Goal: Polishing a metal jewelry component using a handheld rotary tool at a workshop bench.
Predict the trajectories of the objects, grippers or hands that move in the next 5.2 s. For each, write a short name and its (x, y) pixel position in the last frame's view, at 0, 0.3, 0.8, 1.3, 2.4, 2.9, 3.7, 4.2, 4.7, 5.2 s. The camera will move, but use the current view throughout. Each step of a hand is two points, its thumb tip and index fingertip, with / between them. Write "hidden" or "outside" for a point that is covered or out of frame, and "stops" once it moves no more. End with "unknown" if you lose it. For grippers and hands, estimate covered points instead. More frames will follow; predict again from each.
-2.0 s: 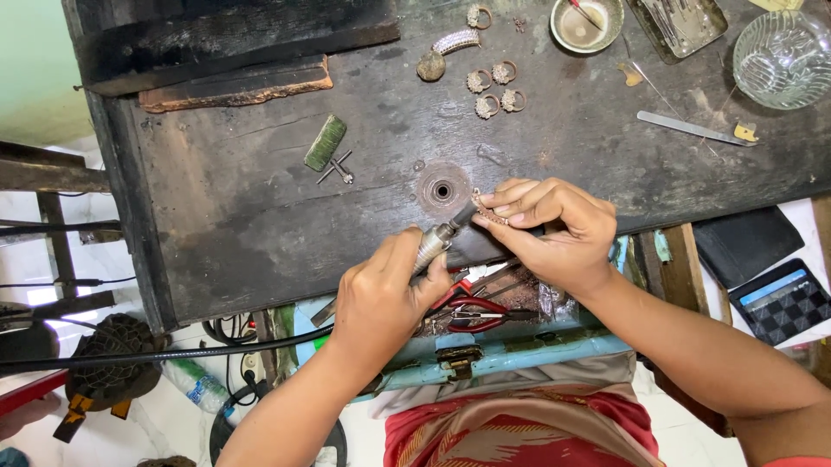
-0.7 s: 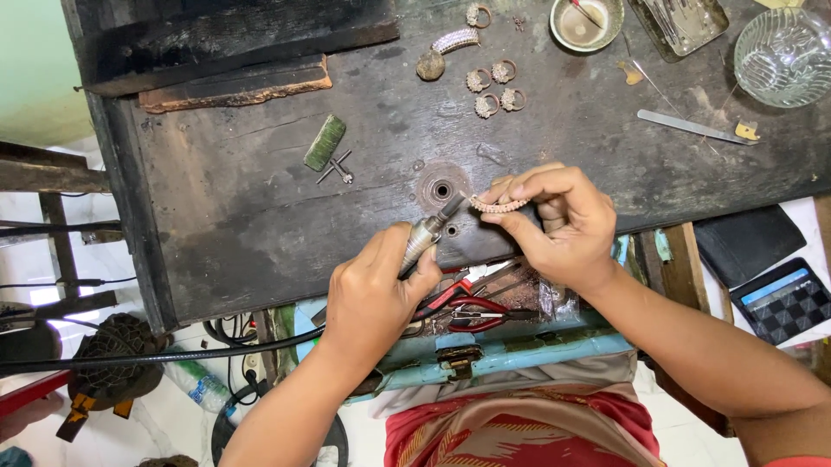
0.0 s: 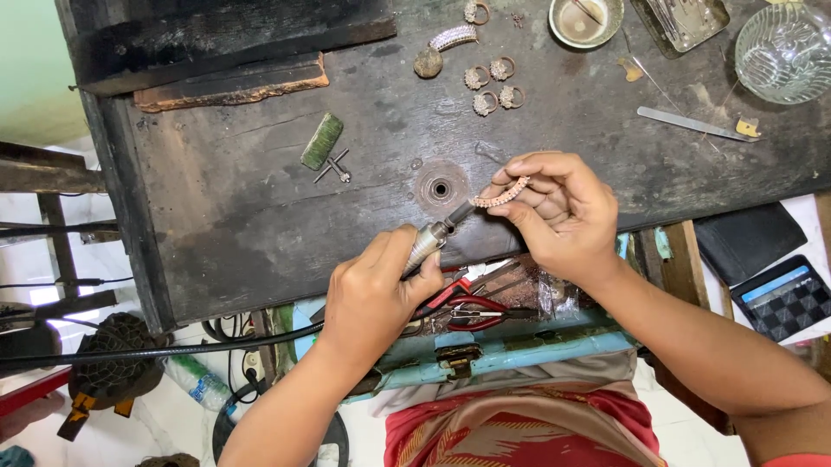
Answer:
right hand: (498, 202)/(515, 172) (497, 204)/(513, 172) (499, 203)/(513, 171) (498, 200)/(505, 160) (489, 212)/(500, 156) (485, 213)/(494, 158) stops

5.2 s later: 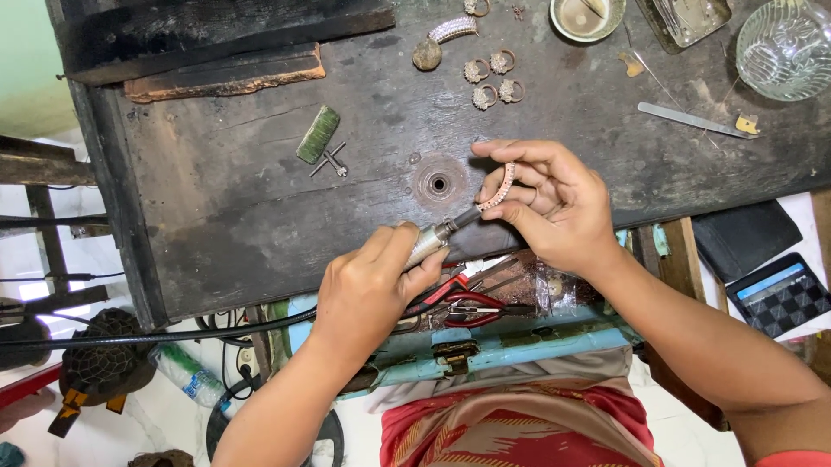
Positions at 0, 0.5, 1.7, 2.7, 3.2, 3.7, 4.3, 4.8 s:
curved studded jewelry piece: (504, 189) (503, 190) (502, 176) (484, 192) (473, 204) stops
left hand: (442, 252)/(416, 241) (441, 251)/(415, 243) (434, 249)/(408, 242) (437, 256)/(412, 241) (436, 264)/(409, 249) stops
right hand: (486, 208)/(497, 160) (489, 209)/(500, 161) (493, 202)/(500, 141) (487, 211)/(467, 174) (484, 219)/(454, 192) (485, 222)/(458, 201) stops

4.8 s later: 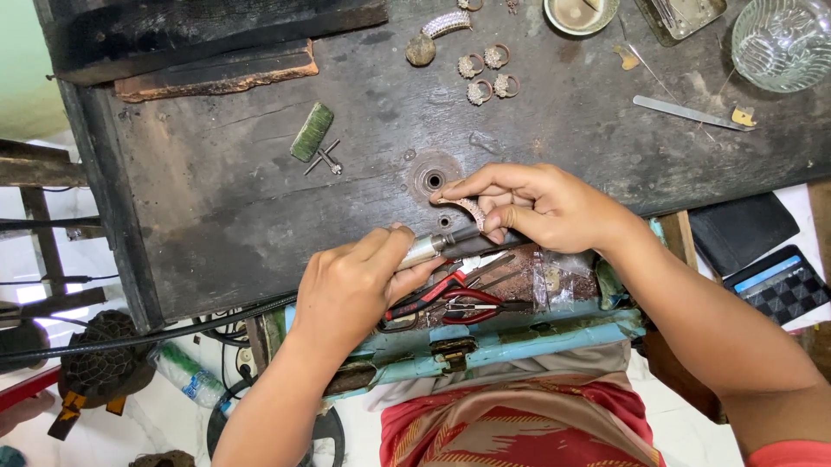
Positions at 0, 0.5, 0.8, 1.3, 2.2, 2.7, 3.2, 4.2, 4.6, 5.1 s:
silver rotary tool handpiece: (418, 252) (417, 251) (417, 249) (410, 242) (417, 242) (414, 238) (404, 230) (405, 228) (410, 231) (426, 241)
curved studded jewelry piece: (469, 205) (469, 206) (468, 203) (486, 184) (481, 191) (481, 191) (481, 197) (484, 205) (469, 193) (460, 204)
left hand: (433, 261)/(406, 248) (432, 263)/(408, 249) (430, 260)/(406, 247) (426, 255)/(402, 244) (433, 254)/(406, 242) (429, 250)/(407, 235) (422, 239)/(400, 228) (422, 239)/(404, 226) (426, 242)/(404, 227) (439, 252)/(417, 240)
right hand: (481, 217)/(454, 198) (482, 217)/(455, 198) (480, 219)/(452, 196) (490, 210)/(471, 159) (489, 216)/(468, 171) (485, 221)/(473, 162) (480, 226)/(472, 175) (475, 229)/(475, 177) (486, 193)/(487, 184) (481, 206)/(487, 199)

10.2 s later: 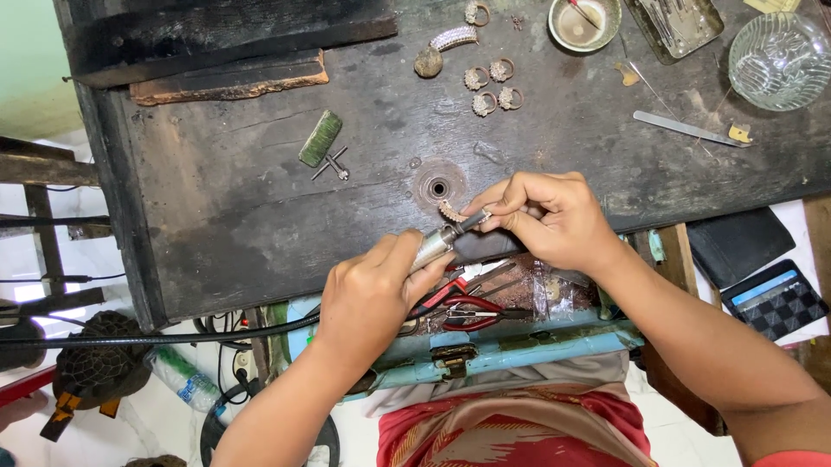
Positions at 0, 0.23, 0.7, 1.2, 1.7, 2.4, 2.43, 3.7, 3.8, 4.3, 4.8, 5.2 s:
curved studded jewelry piece: (457, 218) (456, 218) (456, 219) (456, 218) (455, 215) (455, 217) (455, 217) (484, 187) stops

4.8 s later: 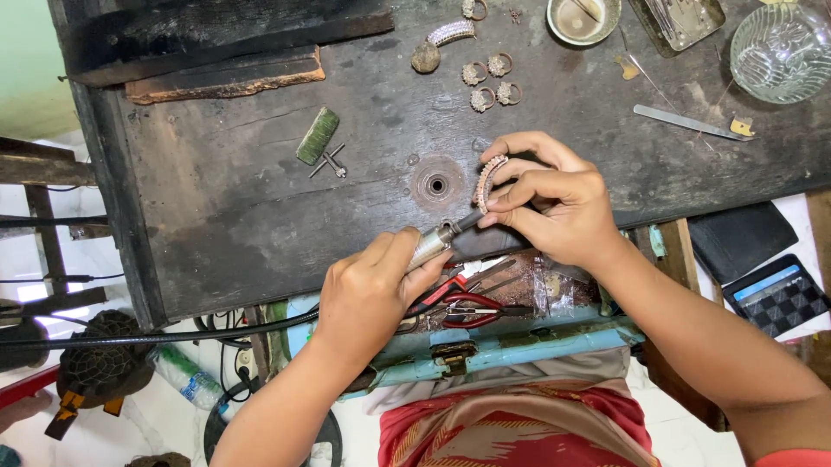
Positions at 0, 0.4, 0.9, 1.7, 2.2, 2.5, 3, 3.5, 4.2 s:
silver rotary tool handpiece: (428, 245) (428, 245) (430, 245) (429, 245) (432, 247) (422, 242) (406, 252) (414, 258) (417, 261)
curved studded jewelry piece: (483, 180) (483, 180) (484, 182) (485, 181) (481, 183) (486, 181) (480, 227) (474, 237) (475, 234)
left hand: (441, 256)/(417, 247) (442, 257)/(418, 246) (441, 257)/(417, 248) (441, 259)/(417, 248) (442, 259)/(418, 248) (435, 253)/(413, 244) (429, 248)/(425, 242) (431, 252)/(431, 258) (420, 269)/(422, 263)
right hand: (479, 210)/(489, 207) (480, 209)/(489, 206) (479, 209)/(488, 207) (483, 206)/(493, 200) (480, 209)/(489, 206) (484, 209)/(505, 187) (464, 230)/(488, 223) (456, 240)/(479, 239) (457, 255)/(475, 222)

